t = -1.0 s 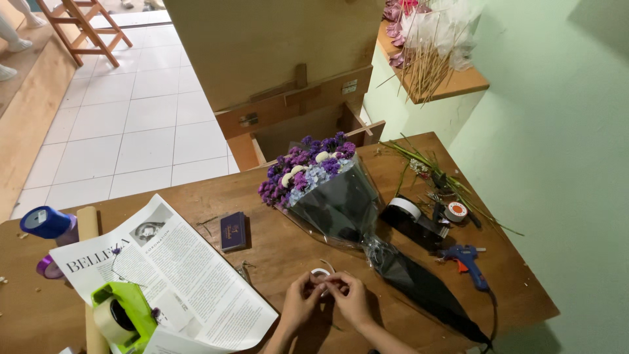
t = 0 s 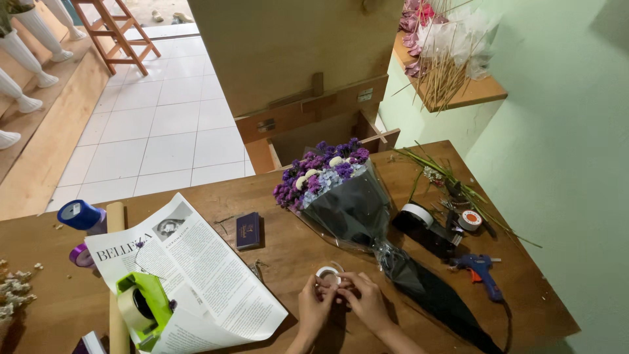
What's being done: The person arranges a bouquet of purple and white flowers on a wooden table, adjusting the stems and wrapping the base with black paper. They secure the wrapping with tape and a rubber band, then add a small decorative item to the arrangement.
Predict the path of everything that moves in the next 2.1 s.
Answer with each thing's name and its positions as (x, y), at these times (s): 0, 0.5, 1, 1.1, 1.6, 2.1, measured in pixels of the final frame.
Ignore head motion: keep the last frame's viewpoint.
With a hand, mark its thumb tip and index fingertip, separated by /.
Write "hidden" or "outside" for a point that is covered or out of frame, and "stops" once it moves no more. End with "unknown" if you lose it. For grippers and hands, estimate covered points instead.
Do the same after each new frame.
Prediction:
white ribbon roll: (327, 278) (330, 280) (327, 282) (326, 282) (340, 281) (361, 289)
left hand: (338, 290)/(328, 295) (333, 290)/(323, 281) (335, 302)/(324, 273) (336, 298)/(322, 277) (344, 301)/(331, 288) (277, 259)/(282, 265)
right hand: (341, 295)/(338, 284) (356, 286)/(351, 271) (359, 290)/(351, 282) (356, 289)/(351, 284) (349, 283)/(343, 272) (367, 291)/(364, 285)

